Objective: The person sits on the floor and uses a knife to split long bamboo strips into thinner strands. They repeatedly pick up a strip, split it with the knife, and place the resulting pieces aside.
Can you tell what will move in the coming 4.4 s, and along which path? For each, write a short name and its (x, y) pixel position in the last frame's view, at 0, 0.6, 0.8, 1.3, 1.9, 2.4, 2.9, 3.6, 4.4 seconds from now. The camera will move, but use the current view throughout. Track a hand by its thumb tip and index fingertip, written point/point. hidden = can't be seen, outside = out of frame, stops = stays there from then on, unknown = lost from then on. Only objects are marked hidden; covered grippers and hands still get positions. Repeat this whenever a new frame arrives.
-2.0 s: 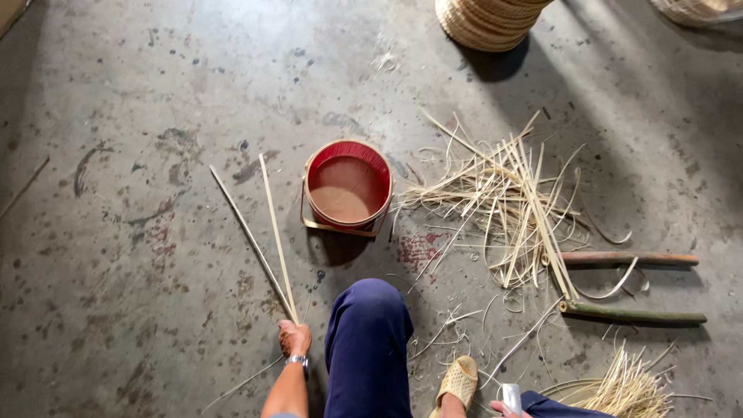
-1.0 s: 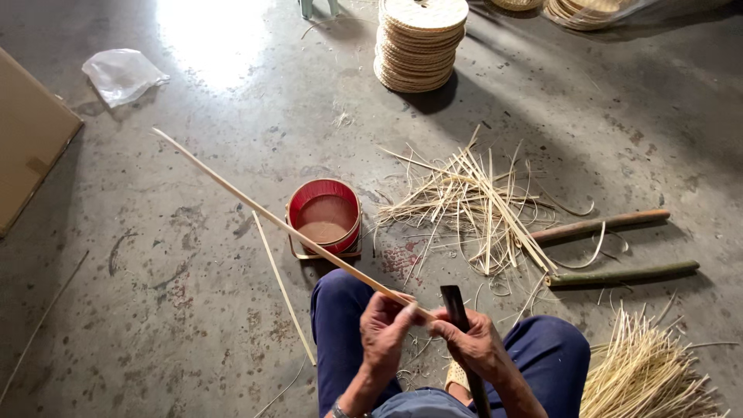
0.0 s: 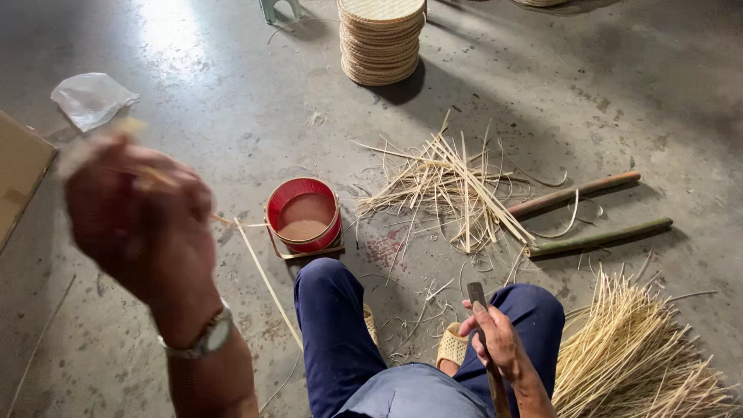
knife with dark blade: (490, 351) (488, 322) (475, 331) (455, 337) (451, 334) (457, 356) (450, 358) (480, 320) (482, 315)
long pale bamboo strip: (218, 219) (349, 269) (355, 271) (356, 275) (357, 278) (359, 282) (354, 290) (361, 296) (412, 300)
left hand: (176, 183)/(164, 167) (425, 298)/(426, 277) (431, 316)/(433, 290) (430, 323)/(435, 298) (428, 328)/(433, 301) (423, 347)/(429, 322) (422, 347)/(422, 326) (398, 323)/(403, 283) (388, 308)/(390, 279)
right hand: (476, 304)/(464, 303) (465, 317)/(452, 298) (455, 334)/(444, 303) (446, 340)/(438, 317) (439, 341)/(431, 316) (437, 366)/(431, 335) (435, 359)/(433, 339) (460, 326)/(451, 323) (464, 307)/(452, 319)

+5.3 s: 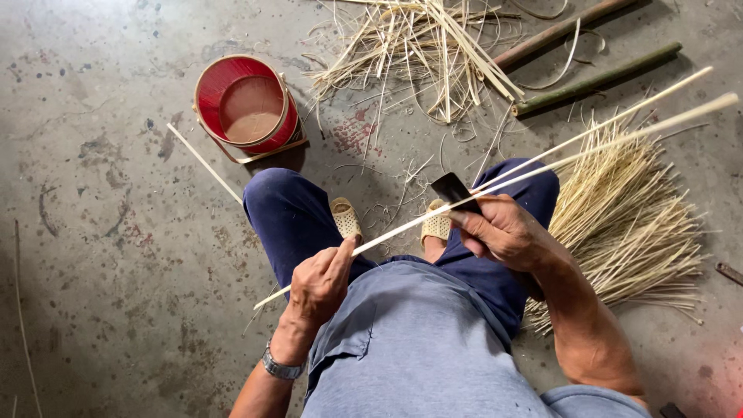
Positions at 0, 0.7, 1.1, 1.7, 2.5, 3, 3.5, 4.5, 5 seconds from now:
knife with dark blade: (478, 221) (439, 240) (454, 223) (415, 250) (413, 247) (419, 241) (434, 264) (471, 230) (471, 245)
long pale bamboo strip: (482, 194) (516, 172) (538, 168) (547, 146) (538, 134) (460, 129) (375, 86) (393, 97) (350, 109)
thin pale bamboo strip: hidden hidden hidden hidden hidden hidden hidden (366, 120) (346, 138)
left hand: (352, 255)/(353, 235) (384, 252)/(381, 226) (354, 255)/(354, 244) (375, 252)/(373, 236) (384, 257)/(382, 237) (421, 186)/(438, 184) (369, 79)/(378, 79) (383, 141)/(386, 147) (363, 123)/(371, 118)
right hand: (461, 218)/(451, 234) (417, 234)/(419, 253) (435, 221)/(430, 239) (395, 247)/(398, 263) (392, 245)/(397, 261) (407, 255)/(399, 244) (411, 276)/(416, 273) (442, 214)/(441, 217) (444, 241)/(447, 247)

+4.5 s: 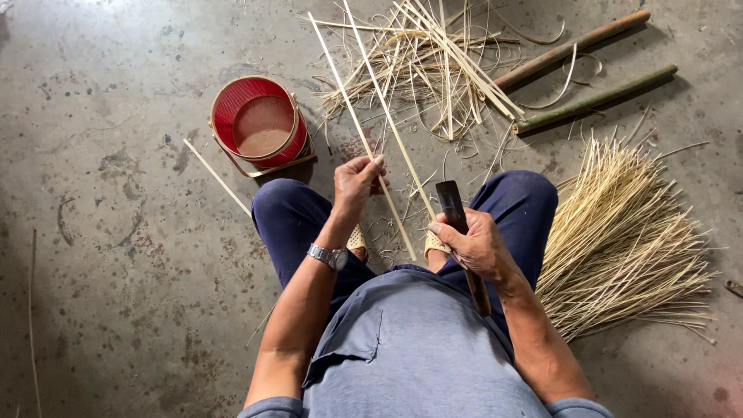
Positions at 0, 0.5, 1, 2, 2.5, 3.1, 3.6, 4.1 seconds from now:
knife with dark blade: (463, 244) (463, 258) (486, 284) (519, 298) (518, 284) (491, 284) (454, 293) (449, 292)
long pale bamboo strip: (389, 116) (348, 126) (332, 147) (322, 160) (218, 87) (318, 243) (315, 241) (312, 244)
thin pale bamboo strip: (362, 137) (345, 151) stops
left hand: (379, 158)/(383, 163) (360, 140)/(368, 135) (265, 79)/(277, 74) (144, 19)/(148, 9) outside (417, 272)/(423, 248) (416, 287)/(418, 260) (415, 289)/(415, 263)
right hand: (435, 227)/(434, 231) (437, 254)/(441, 260) (463, 283)/(465, 282) (488, 277)/(487, 283) (514, 240)/(491, 245) (469, 288)/(456, 270) (444, 297)/(433, 276) (440, 300)/(423, 277)

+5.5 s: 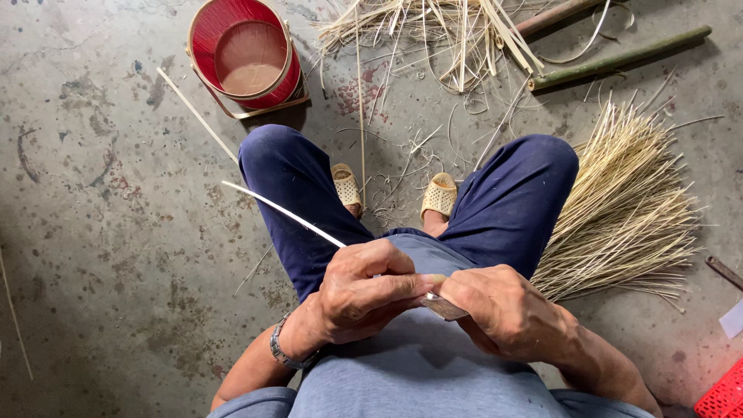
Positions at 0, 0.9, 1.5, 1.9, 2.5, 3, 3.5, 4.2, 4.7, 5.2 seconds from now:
knife with dark blade: (462, 307) (452, 285) (475, 276) (452, 284) (473, 273) (451, 260) (449, 251) (461, 244) (444, 243) (447, 247)
long pale bamboo strip: (329, 238) (325, 240) (341, 253) (357, 262) (393, 262) (395, 256) (429, 247) (472, 239) (509, 223) (521, 229)
left hand: (430, 301)/(432, 279) (427, 283)/(422, 269) (402, 281)/(407, 246) (415, 283)/(420, 260) (398, 273)/(399, 255) (408, 268)/(411, 243) (399, 257)/(398, 247) (396, 253)/(397, 236) (417, 249)/(418, 231) (409, 256)/(408, 241)
right hand: (452, 313)/(439, 290) (444, 299)/(434, 277) (455, 286)/(454, 272) (437, 293)/(428, 278) (449, 281)/(447, 272) (439, 271)/(437, 264) (441, 264)/(431, 253) (446, 260)/(432, 240) (428, 258)/(414, 249) (436, 260)/(424, 252)

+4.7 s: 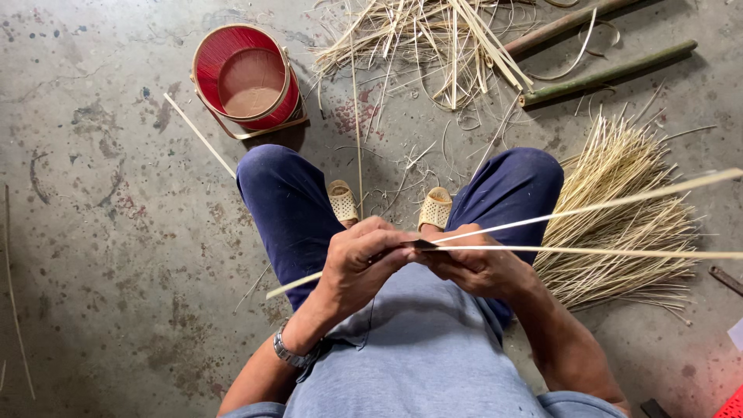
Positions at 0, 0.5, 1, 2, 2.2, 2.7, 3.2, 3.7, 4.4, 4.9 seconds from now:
knife with dark blade: (439, 250) (442, 253) (459, 246) (448, 259) (439, 261) (444, 253) (443, 244) (425, 254) (435, 250) (449, 272)
long pale bamboo strip: (499, 229) (511, 234) (517, 230) (536, 241) (543, 239) (559, 229) (566, 217) (576, 224) (548, 149) (472, 121)
left hand: (412, 256)/(412, 237) (404, 262)/(403, 247) (393, 261)/(394, 242) (388, 266)/(388, 252) (406, 265)/(407, 248) (387, 262)/(386, 245) (387, 261)/(389, 229) (394, 265)/(394, 250) (461, 219)/(489, 204) (457, 146)/(467, 149)
right hand: (423, 265)/(410, 256) (431, 267)/(419, 259) (445, 263)/(431, 250) (442, 272)/(428, 258) (427, 274)/(417, 264) (429, 266)/(421, 258) (429, 261)/(416, 252) (413, 271)/(408, 266) (430, 272)/(431, 265) (411, 283)/(403, 284)

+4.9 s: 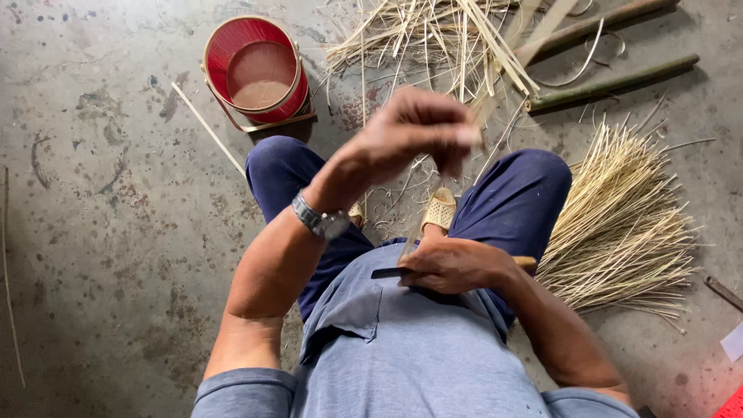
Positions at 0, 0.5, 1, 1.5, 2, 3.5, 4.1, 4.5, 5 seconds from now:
knife with dark blade: (447, 268) (456, 226) (480, 229) (472, 251) (499, 247) (461, 278) (450, 283) (448, 282) (447, 290)
long pale bamboo strip: (482, 116) (423, 85) (439, 92) hidden hidden (334, 242) (335, 244) stops
very thin bamboo strand: hidden hidden (386, 86) (397, 132) stops
left hand: (466, 140)/(474, 144) (426, 102)/(431, 105) (402, 138)/(407, 135) outside outside (425, 275)/(430, 252) (424, 280)/(426, 259) (425, 281)/(427, 258) (425, 290)/(423, 269)
right hand: (408, 278)/(400, 279) (423, 208)/(422, 200) (449, 209)/(449, 213) (442, 254)/(448, 258) (493, 200)/(470, 195) (447, 285)/(438, 265) (439, 290)/(429, 271) (440, 288)/(430, 270) (446, 305)/(435, 284)

